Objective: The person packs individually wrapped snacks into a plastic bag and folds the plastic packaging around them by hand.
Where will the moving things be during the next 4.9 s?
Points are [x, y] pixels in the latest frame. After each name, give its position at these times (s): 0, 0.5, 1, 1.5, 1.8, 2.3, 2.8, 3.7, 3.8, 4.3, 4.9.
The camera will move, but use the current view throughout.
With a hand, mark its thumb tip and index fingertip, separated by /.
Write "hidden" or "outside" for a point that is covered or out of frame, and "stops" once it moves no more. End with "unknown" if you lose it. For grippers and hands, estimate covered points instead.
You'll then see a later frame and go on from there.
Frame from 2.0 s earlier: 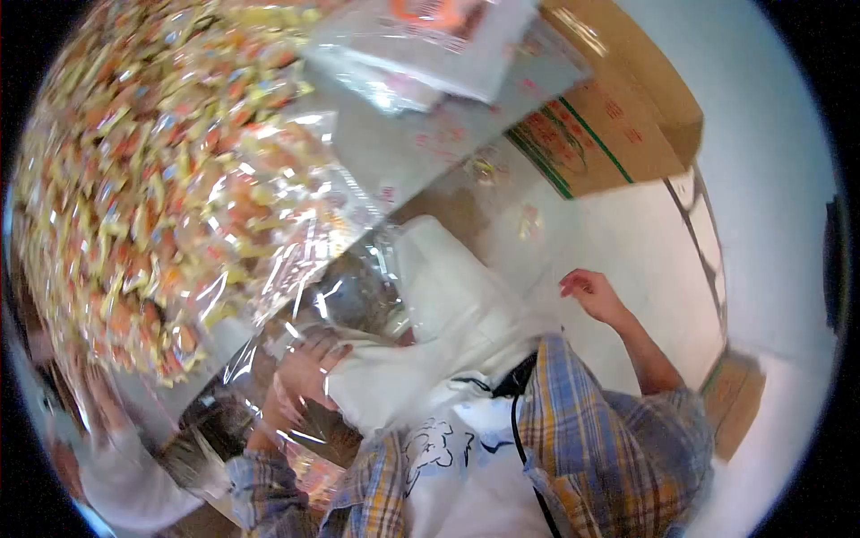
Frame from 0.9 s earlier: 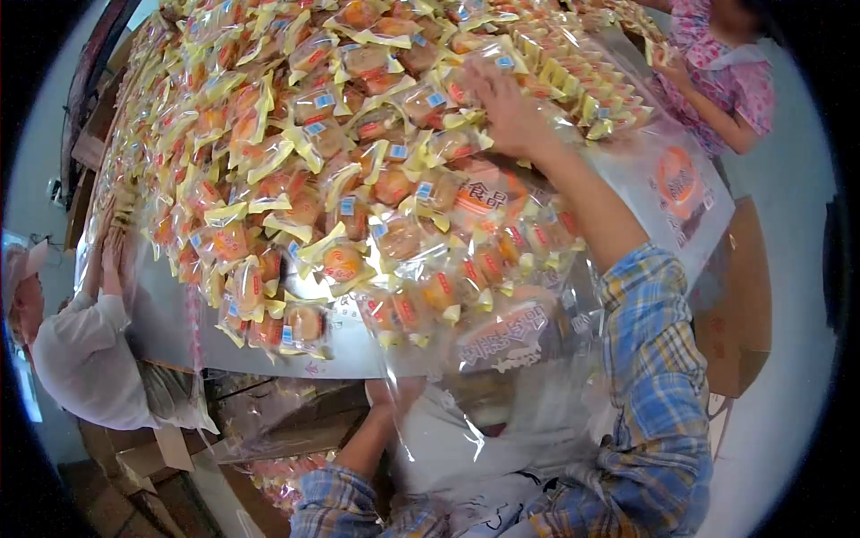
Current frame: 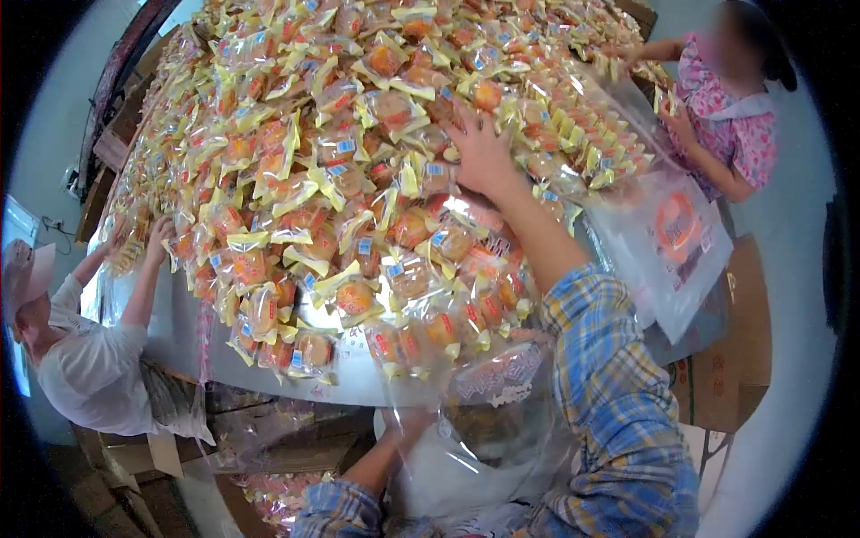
clear printed plastic bag: [470, 356] [467, 356] [467, 358] [483, 352] [486, 356] [490, 394] [490, 394] [490, 394] [490, 394] [493, 391] [487, 376]
handful of yellow-wrapped snacks: [443, 164] [427, 167] [424, 166] [546, 119] [627, 205] [681, 261] [609, 355] [607, 363] [610, 366] [637, 398] [660, 388]
left hand: [442, 398]/[425, 380] [439, 394]/[423, 377] [434, 394]/[419, 374] [428, 391]/[416, 373] [425, 393]/[413, 377] [372, 488]/[369, 485] outside [562, 456]/[548, 421] [572, 445]/[569, 405] [500, 388]/[491, 350] [461, 337]/[453, 310]
right hand: [461, 165]/[442, 121] [464, 167]/[442, 128] [473, 167]/[450, 128] [541, 115]/[544, 74] [583, 159]/[604, 123] [641, 223]/[648, 195] [578, 243]/[594, 209] [563, 252]/[579, 207] [563, 254]/[582, 206] [564, 254]/[584, 208] [570, 254]/[588, 212]

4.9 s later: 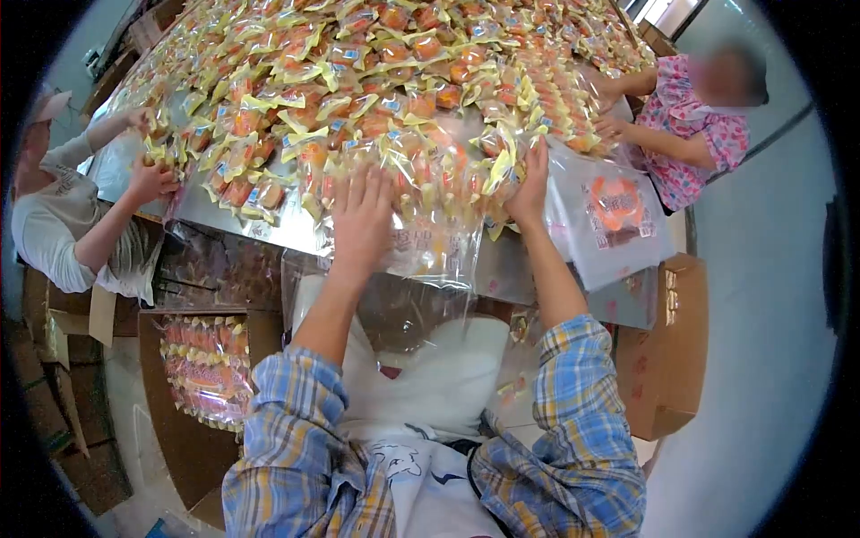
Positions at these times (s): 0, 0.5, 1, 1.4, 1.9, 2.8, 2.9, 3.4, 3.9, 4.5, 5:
clear printed plastic bag: [400, 245] [394, 240] [388, 233] [386, 232] stops
handful of yellow-wrapped snacks: [503, 164] [500, 167] [496, 165] [542, 129] [541, 151] [525, 191] [505, 185] [516, 180] [516, 178] [512, 262] [375, 328]
right hand: [500, 175]/[520, 142] [502, 177]/[518, 140] [511, 176]/[518, 142] [534, 142]/[546, 112] [542, 136]/[546, 140] [513, 191]/[539, 181] [496, 201]/[520, 183] [507, 188]/[526, 164] [510, 180]/[528, 150] [527, 270]/[519, 236] [370, 352]/[368, 324]

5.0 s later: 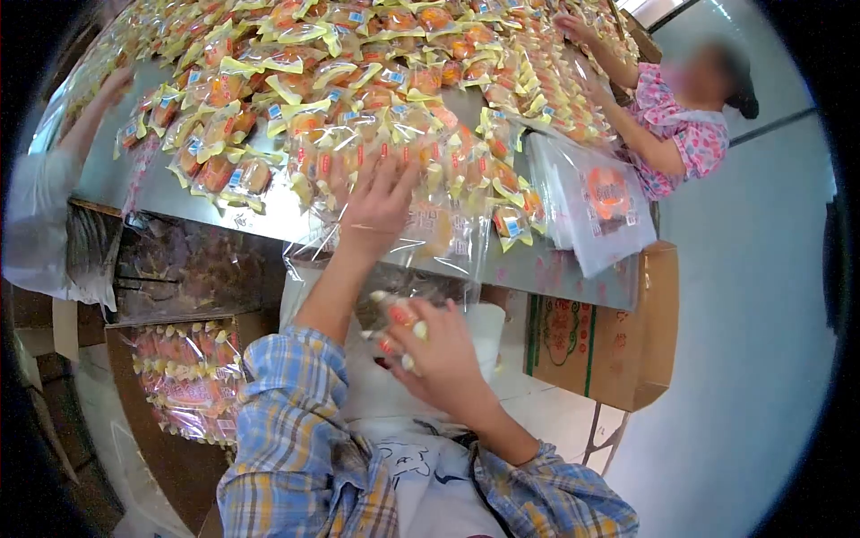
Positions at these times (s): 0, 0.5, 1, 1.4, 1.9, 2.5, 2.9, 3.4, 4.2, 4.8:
clear printed plastic bag: [392, 222] [395, 226] [398, 234] [399, 229] [398, 229] [404, 221] [398, 221] [393, 216] [404, 213] [408, 208]
handful of yellow-wrapped snacks: [399, 330] [400, 333] [473, 287] [431, 297] [439, 296] [424, 237] [426, 196] [436, 178] [435, 163] [437, 165]
left hand: [406, 190]/[413, 163] [410, 187]/[407, 157] [406, 185]/[409, 155] [406, 185]/[407, 166] [397, 188]/[411, 161] [400, 191]/[405, 165] [404, 192]/[397, 169] [400, 190]/[397, 169] [405, 170]/[398, 153] [396, 171]/[387, 148]
right hand: [394, 355]/[393, 326] [383, 362]/[394, 320] [433, 291]/[467, 261] [428, 293]/[439, 268] [402, 328]/[417, 310] [426, 224]/[447, 214] [426, 183]/[429, 165] [435, 165]/[465, 150] [408, 168]/[440, 144] [422, 165]/[445, 144]

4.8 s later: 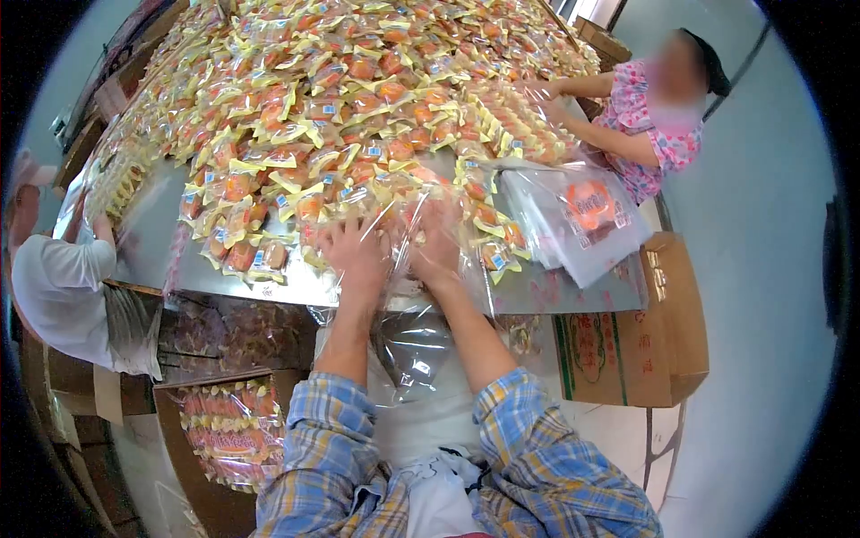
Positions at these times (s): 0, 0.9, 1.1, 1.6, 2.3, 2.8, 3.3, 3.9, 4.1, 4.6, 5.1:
clear printed plastic bag: [400, 262] [402, 270] [401, 273] [395, 273] [406, 273] [397, 269] [405, 275] [410, 275] [419, 272] [412, 270] [395, 273]
left hand: [385, 234]/[374, 216] [376, 234]/[374, 219] [376, 242]/[375, 218] [367, 249]/[361, 218] [380, 236]/[376, 206] [376, 234]/[372, 203] [397, 236]/[389, 202] [404, 246]/[389, 208] [409, 248]/[402, 206] [409, 242]/[398, 209] [371, 246]/[364, 212]
right hand: [404, 225]/[419, 203] [388, 230]/[397, 200] [386, 231]/[391, 200] [386, 244]/[381, 215] [410, 248]/[406, 207] [403, 220]/[402, 201] [414, 234]/[406, 200] [419, 233]/[420, 199] [434, 229]/[435, 205] [408, 252]/[400, 214] [389, 235]/[383, 213]

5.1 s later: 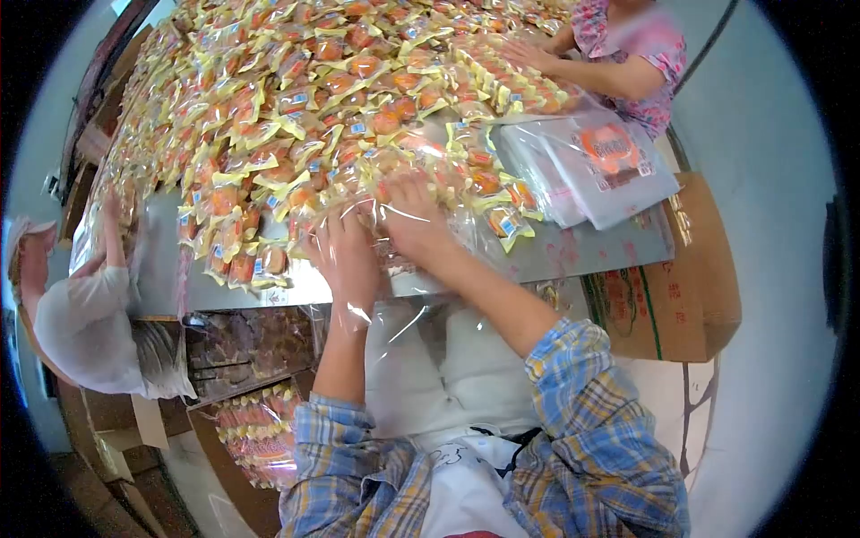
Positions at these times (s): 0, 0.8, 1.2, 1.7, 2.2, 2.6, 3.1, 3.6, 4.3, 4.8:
left hand: [366, 234]/[351, 200] [348, 255]/[341, 228] [403, 324]/[393, 290] [349, 337]/[329, 311] [344, 341]/[323, 313] [351, 349]/[336, 318] [331, 352]/[320, 325] [317, 348]/[307, 323] [332, 350]/[324, 325] [337, 352]/[321, 323]
right hand: [384, 218]/[374, 196] [355, 238]/[338, 213] [350, 227]/[331, 205] [331, 241]/[313, 219] [332, 242]/[307, 219] [326, 241]/[312, 233] [345, 246]/[328, 229] [382, 216]/[362, 188] [345, 253]/[336, 214] [346, 231]/[327, 206]

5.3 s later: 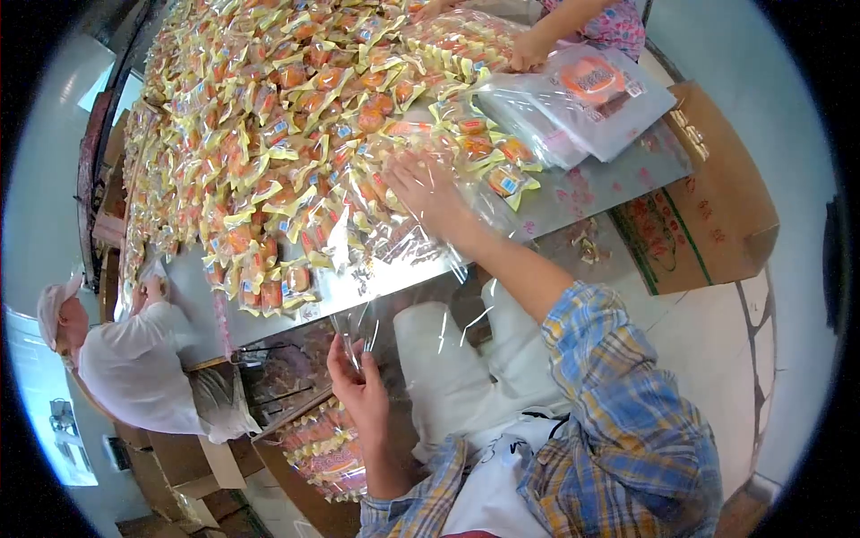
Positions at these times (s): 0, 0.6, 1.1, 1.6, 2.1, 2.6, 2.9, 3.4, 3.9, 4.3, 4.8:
clear printed plastic bag: [403, 249] [409, 244] [424, 250] [418, 254] [395, 236] [410, 210] [401, 215] [394, 222] [402, 226] [405, 232] [401, 235]
wrapped snack with blue label: [507, 182] [507, 182] [507, 182] [507, 182] [507, 182] [507, 182] [507, 182] [506, 181] [491, 152] [482, 153] [481, 156]
left hand: [364, 353]/[334, 334] [368, 363]/[334, 341] [413, 375]/[417, 367] [507, 412]/[503, 411] [465, 185]/[451, 153] [450, 164]/[446, 146] [450, 186]/[422, 154] [414, 229]/[399, 212] [399, 239]/[385, 227] [403, 244]/[402, 238] [425, 248]/[408, 227]
right hand: [403, 208]/[389, 171] [405, 208]/[384, 174] [559, 337]/[555, 332] [520, 270]/[524, 242] [502, 264]/[503, 257] [512, 266]/[513, 262] [516, 258]/[511, 246] [509, 197]/[513, 151] [487, 175]/[475, 132] [491, 179]/[474, 134] [487, 184]/[479, 143]

